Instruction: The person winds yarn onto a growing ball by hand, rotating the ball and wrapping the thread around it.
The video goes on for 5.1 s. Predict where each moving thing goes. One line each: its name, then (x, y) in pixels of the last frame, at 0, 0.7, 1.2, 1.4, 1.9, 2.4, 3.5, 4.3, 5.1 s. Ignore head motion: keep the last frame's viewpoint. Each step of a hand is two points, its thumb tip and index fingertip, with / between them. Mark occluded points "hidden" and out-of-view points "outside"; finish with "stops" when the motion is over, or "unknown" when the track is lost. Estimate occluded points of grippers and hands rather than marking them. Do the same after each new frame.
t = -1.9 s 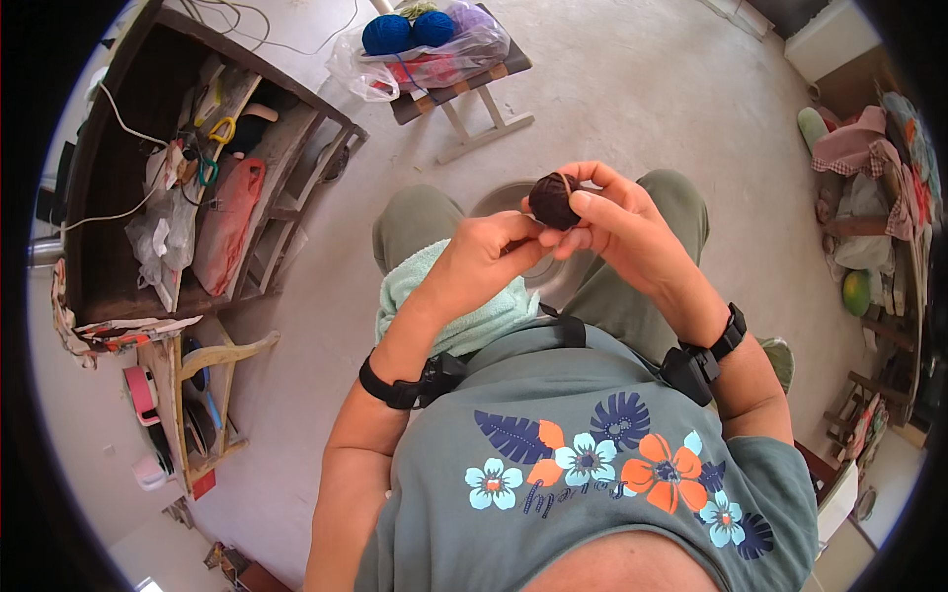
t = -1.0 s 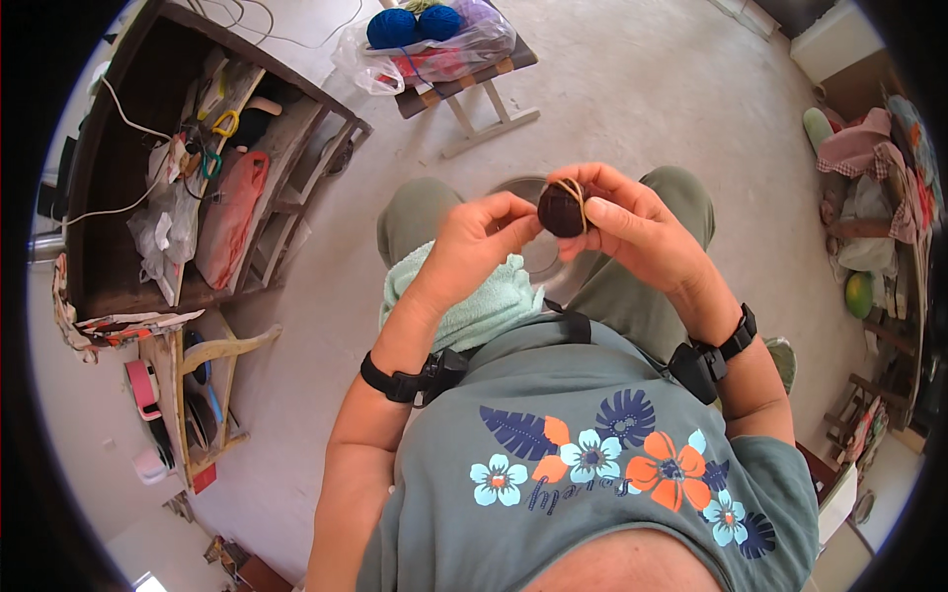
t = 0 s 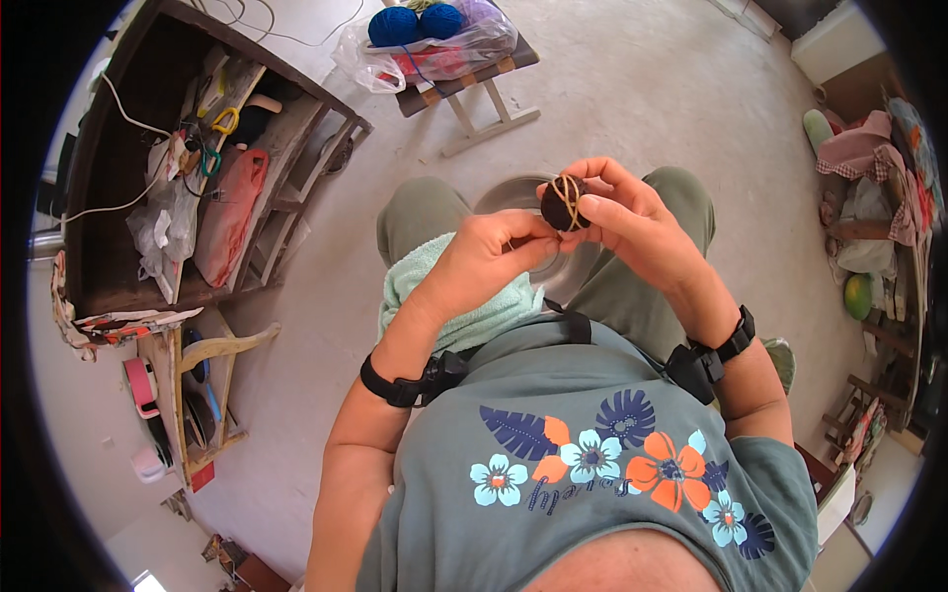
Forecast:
yarn ball with dark core: (566, 203) (583, 198) (571, 232) (577, 211) (566, 234) (572, 189) (566, 249) (563, 251) (575, 230)
tan yarn strand: (558, 240) (547, 210) (549, 215) (547, 199) (549, 222) (564, 237) (549, 220) (548, 220) (543, 207)
left hand: (556, 246)/(560, 244) (538, 220)/(543, 219) (544, 226)/(549, 226) (536, 208)/(540, 209) (544, 231)/(545, 229) (553, 251)/(564, 250) (537, 220)/(537, 218) (534, 222)/(534, 220) (532, 212)/(535, 211)
right hand: (587, 195)/(561, 177) (609, 189)/(573, 181) (572, 227)/(558, 206) (594, 213)/(562, 197) (572, 230)/(557, 206) (585, 197)/(570, 166) (577, 244)/(548, 223) (575, 245)/(547, 227) (594, 224)/(560, 200)

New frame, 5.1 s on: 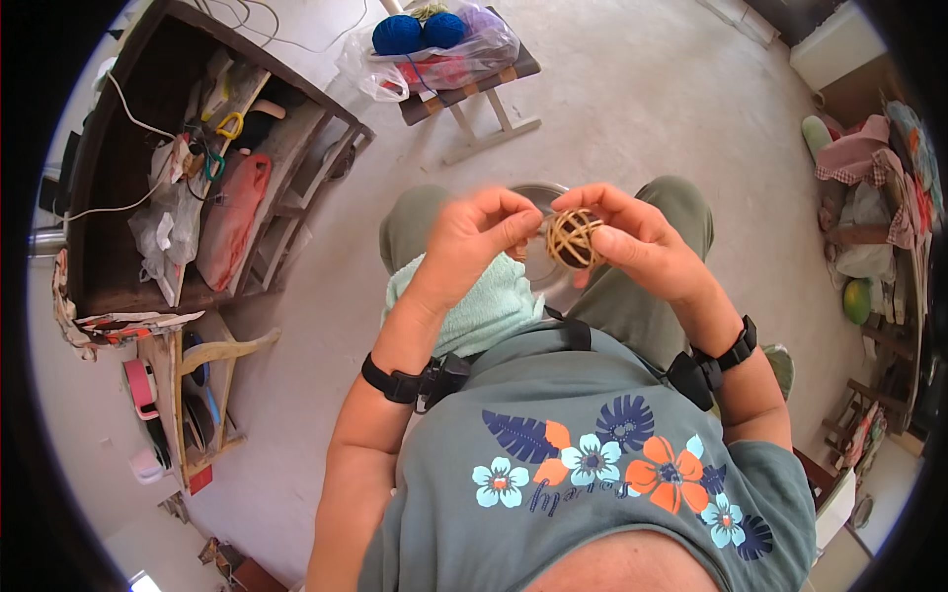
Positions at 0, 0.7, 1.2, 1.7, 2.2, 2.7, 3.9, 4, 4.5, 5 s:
yarn ball with dark core: (575, 238) (571, 248) (567, 231) (570, 196) (571, 239) (565, 248) (589, 212) (587, 206) (580, 244) (572, 232)
tan yarn strand: (544, 216) (548, 222) (558, 252) (561, 258) (540, 215) (542, 241) (549, 237) (553, 245) (551, 211) (554, 241)
left hand: (533, 221)/(536, 219) (538, 228)/(540, 227) (547, 263)/(551, 259) (551, 273)/(560, 269) (530, 222)/(533, 222) (532, 253)/(534, 248) (536, 243)/(543, 239) (540, 254)/(548, 249) (536, 213)/(541, 210) (543, 252)/(544, 247)
right hand: (594, 232)/(560, 210) (582, 244)/(552, 228) (571, 233)/(557, 206) (583, 204)/(568, 163) (594, 235)/(558, 205) (568, 247)/(551, 221) (609, 232)/(581, 178) (606, 226)/(582, 170) (598, 240)/(561, 210) (575, 238)/(552, 202)

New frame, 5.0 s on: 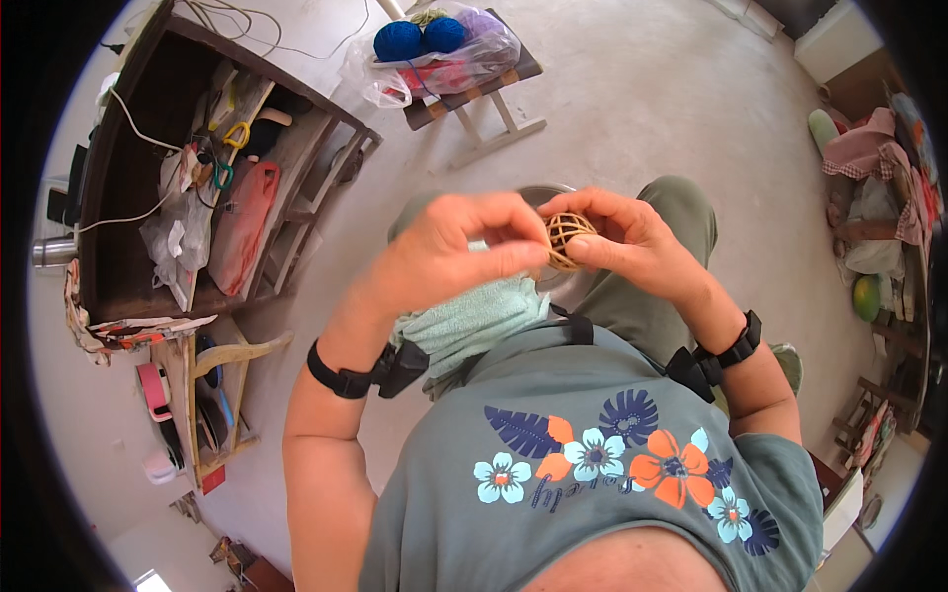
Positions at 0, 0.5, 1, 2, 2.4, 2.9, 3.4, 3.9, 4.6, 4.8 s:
yarn ball with dark core: (569, 240) (573, 206) (571, 253) (579, 215) (570, 252) (572, 212) (561, 262) (566, 227) (567, 229) (560, 264)
tan yarn strand: (550, 250) (566, 252) (548, 227) (563, 248) (555, 258) (568, 258) (548, 231) (565, 275) (557, 279) (545, 245)
left hand: (539, 261)/(541, 256) (552, 266)/(561, 266) (537, 230)/(540, 230) (551, 252)/(561, 251) (544, 270)/(546, 264) (555, 271)/(563, 271) (535, 238)/(537, 234) (546, 288)/(553, 282) (546, 293)/(553, 286) (534, 256)/(536, 251)
right hand: (571, 246)/(550, 210) (587, 223)/(568, 184) (589, 246)/(553, 216) (598, 230)/(569, 184) (569, 258)/(549, 231) (587, 227)/(567, 180) (576, 268)/(548, 240) (574, 244)/(559, 203) (572, 246)/(557, 205) (568, 269)/(544, 232)

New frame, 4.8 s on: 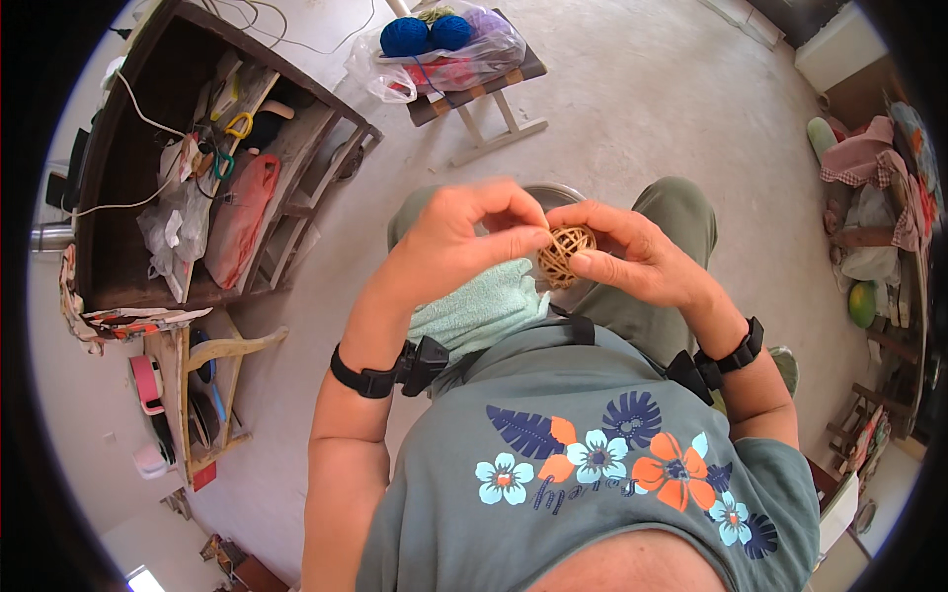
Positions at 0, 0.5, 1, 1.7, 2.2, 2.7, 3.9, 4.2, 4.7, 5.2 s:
yarn ball with dark core: (566, 255) (572, 206) (573, 240) (571, 248) (571, 229) (580, 201) (567, 257) (580, 204) (568, 248) (566, 219)
tan yarn strand: (551, 235) (569, 255) (544, 217) (546, 219) (560, 258) (567, 246) (546, 227) (564, 249) (546, 216) (566, 269)
left hand: (540, 246)/(542, 241) (555, 280)/(568, 274) (540, 227)/(542, 224) (539, 229)/(541, 225) (544, 270)/(544, 266) (554, 258)/(565, 254) (536, 227)/(536, 226) (547, 260)/(555, 259) (531, 219)/(535, 219) (550, 284)/(557, 279)
right hand: (574, 259)/(550, 223) (587, 218)/(573, 176) (595, 239)/(565, 203) (591, 245)/(556, 217) (574, 239)/(564, 202) (594, 213)/(571, 172) (578, 256)/(554, 222) (602, 213)/(572, 178) (580, 251)/(553, 216) (569, 238)/(563, 201)

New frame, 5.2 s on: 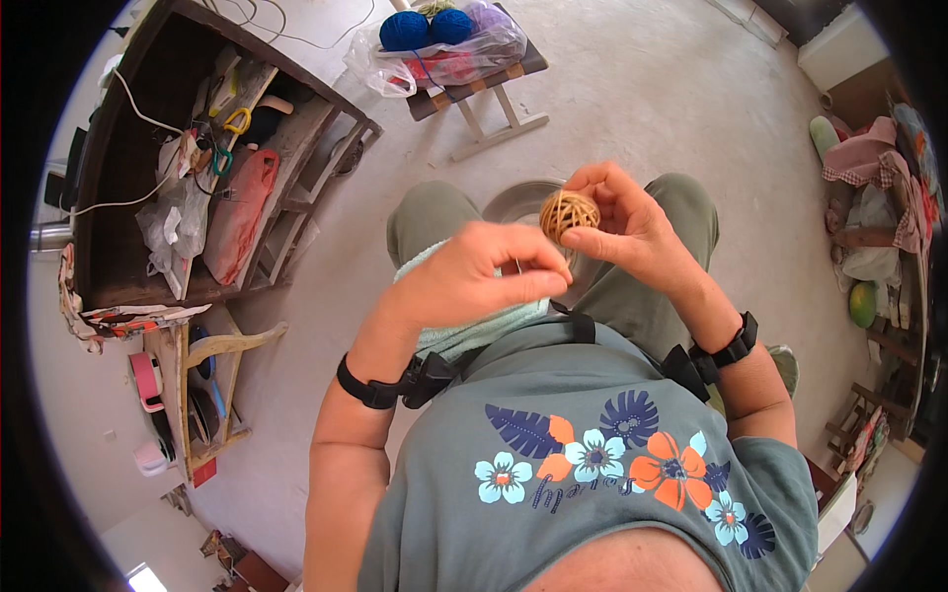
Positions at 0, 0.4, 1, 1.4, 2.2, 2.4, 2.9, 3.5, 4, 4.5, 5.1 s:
yarn ball with dark core: (569, 216) (581, 217) (567, 246) (576, 199) (575, 203) (568, 242) (578, 178) (625, 171) (611, 173) (574, 233) (570, 200)
tan yarn strand: (569, 266) (546, 221) (547, 218) (566, 252) (570, 254) (551, 230) (561, 225) (557, 240) (546, 268) (544, 202) (563, 228)
left hand: (553, 281)/(559, 276) (539, 230)/(544, 232) (536, 220)/(537, 222) (557, 275)/(567, 274) (558, 276)/(568, 274) (545, 243)/(548, 239) (555, 246)/(564, 243) (519, 272)/(542, 261) (513, 290)/(540, 293) (521, 194)/(533, 200) (549, 233)/(554, 239)
right hand: (572, 235)/(565, 197) (599, 226)/(568, 187) (578, 246)/(555, 216) (590, 212)/(577, 175) (586, 215)/(578, 180) (578, 244)/(561, 213) (597, 179)/(577, 151) (658, 171)/(632, 144) (613, 187)/(627, 145) (584, 216)/(552, 218) (573, 206)/(565, 168)

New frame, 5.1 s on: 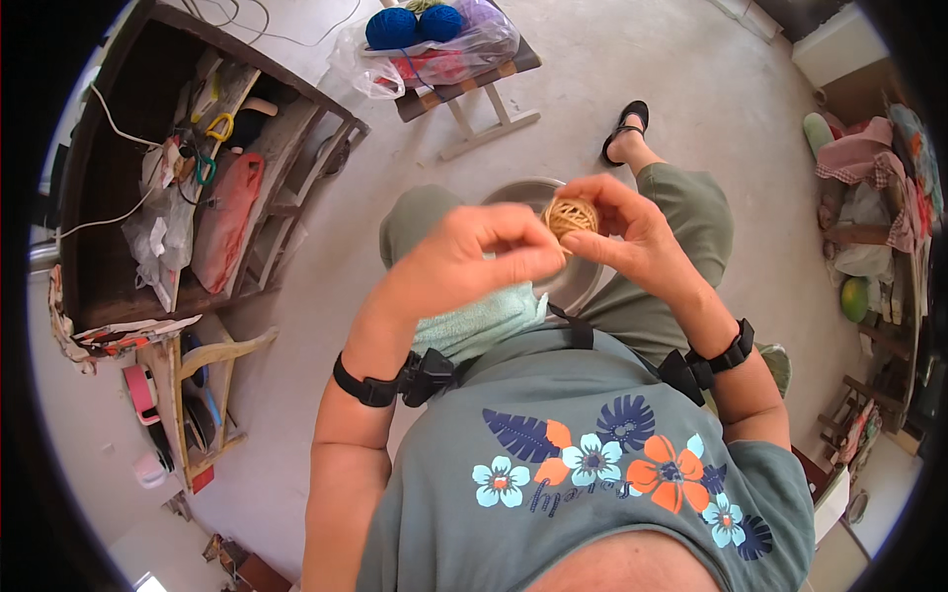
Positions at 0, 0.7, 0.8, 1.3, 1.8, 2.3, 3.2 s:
yarn ball with dark core: (570, 221) (577, 239) (573, 247) (587, 211) (595, 229) (579, 271) (592, 225)
tan yarn strand: (564, 253) (563, 235) (561, 228) (577, 264) (555, 240) stops
left hand: (551, 260)/(555, 264) (554, 252)/(561, 246) (552, 242)/(558, 236) (565, 292)/(575, 289) (553, 248)/(557, 252) stops
right hand: (575, 228)/(565, 185) (578, 244)/(564, 208) (576, 252)/(559, 217) (596, 228)/(587, 183) (616, 241)/(588, 187) (589, 274)/(559, 247) (619, 220)/(580, 189)

